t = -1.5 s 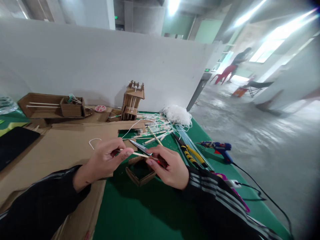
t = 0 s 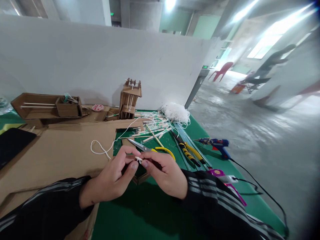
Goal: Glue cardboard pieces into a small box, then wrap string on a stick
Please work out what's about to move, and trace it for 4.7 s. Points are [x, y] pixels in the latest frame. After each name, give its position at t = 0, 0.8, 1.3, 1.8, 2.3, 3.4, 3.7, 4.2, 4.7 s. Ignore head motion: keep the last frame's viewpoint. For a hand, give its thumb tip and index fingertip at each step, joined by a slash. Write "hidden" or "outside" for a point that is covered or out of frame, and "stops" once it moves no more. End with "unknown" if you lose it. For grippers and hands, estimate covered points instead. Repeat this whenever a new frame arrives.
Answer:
thin wooden stick: [139, 160] [140, 159] [141, 160] [139, 161] [140, 170] [142, 173] [145, 174] [144, 163] [144, 162]
left hand: [135, 163]/[137, 155] [137, 164]/[139, 156] [139, 165]/[141, 158] [134, 150]/[133, 155] [136, 152]/[131, 160] [140, 162]/[139, 169] [142, 167]/[139, 174] [141, 162]/[137, 171] [140, 161]/[138, 165]
right hand: [141, 161]/[133, 160] [143, 158]/[141, 165] [143, 157]/[147, 158] [143, 163]/[141, 164] [144, 172]/[144, 174] [146, 168]/[148, 177] [143, 173]/[147, 179] [147, 163]/[150, 168] [145, 164]/[146, 164]

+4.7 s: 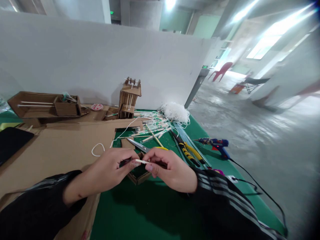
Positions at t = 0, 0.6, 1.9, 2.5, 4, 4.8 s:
thin wooden stick: [143, 162] [144, 159] [145, 157] [143, 156] stops
left hand: [139, 161]/[137, 166] [140, 160]/[138, 166] [139, 159]/[142, 161] [136, 155]/[143, 164] stops
right hand: [144, 165]/[145, 165] [146, 162]/[150, 165] [150, 161]/[151, 160] [151, 160]/[148, 160] [150, 161]/[152, 161] [152, 161]/[149, 163]

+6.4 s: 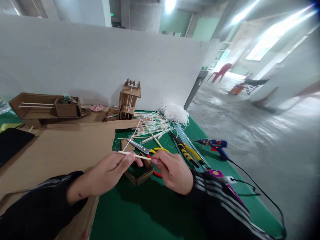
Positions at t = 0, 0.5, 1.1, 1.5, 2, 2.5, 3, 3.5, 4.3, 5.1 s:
thin wooden stick: [140, 157] [141, 157] [140, 157] [140, 157] [137, 148] [138, 147] [139, 149] stops
left hand: [135, 154]/[142, 165] [135, 154]/[141, 164] [135, 154]/[142, 163] [135, 155]/[142, 163] [126, 143]/[135, 146] [127, 144]/[134, 143] [128, 146]/[136, 147] [127, 145]/[134, 147] [128, 147]/[135, 149] [128, 146]/[134, 155]
right hand: [154, 160]/[152, 164] [150, 163]/[150, 160] [153, 161]/[149, 162] [153, 160]/[150, 163] [157, 153]/[158, 153] [158, 154]/[157, 154] [159, 155]/[156, 159] [158, 155]/[156, 160] [157, 155]/[155, 158] [155, 156]/[155, 157]

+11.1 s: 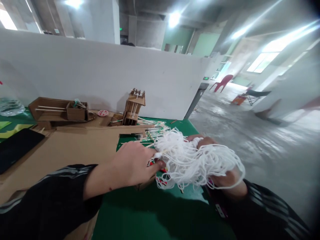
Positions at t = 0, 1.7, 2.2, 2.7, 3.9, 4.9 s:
thin wooden stick: [158, 155] hidden [96, 130] [122, 150] [143, 154] [142, 155]
bundle of white string: [193, 161] [179, 169] [180, 167] [186, 165] stops
right hand: [202, 153]/[190, 152] [189, 176]/[183, 171] [191, 189]/[180, 164] [104, 199]/[107, 177] [156, 167]/[157, 170] [160, 165]/[157, 167]

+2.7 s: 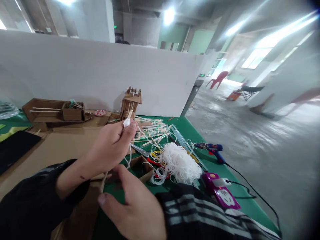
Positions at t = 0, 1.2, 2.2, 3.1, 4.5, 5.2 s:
thin wooden stick: [118, 147] [139, 151] [139, 151] [139, 154] [140, 153] [140, 163]
left hand: [134, 123]/[126, 140] [127, 145]/[131, 142] [130, 147]/[132, 145] [131, 150]/[131, 145] [133, 152]/[132, 146] [130, 145]/[135, 140]
right hand: [102, 193]/[104, 174] [152, 162]/[154, 165] [156, 161]/[154, 162] [153, 163]/[153, 165] [154, 159]/[151, 160] [155, 163]/[154, 164]

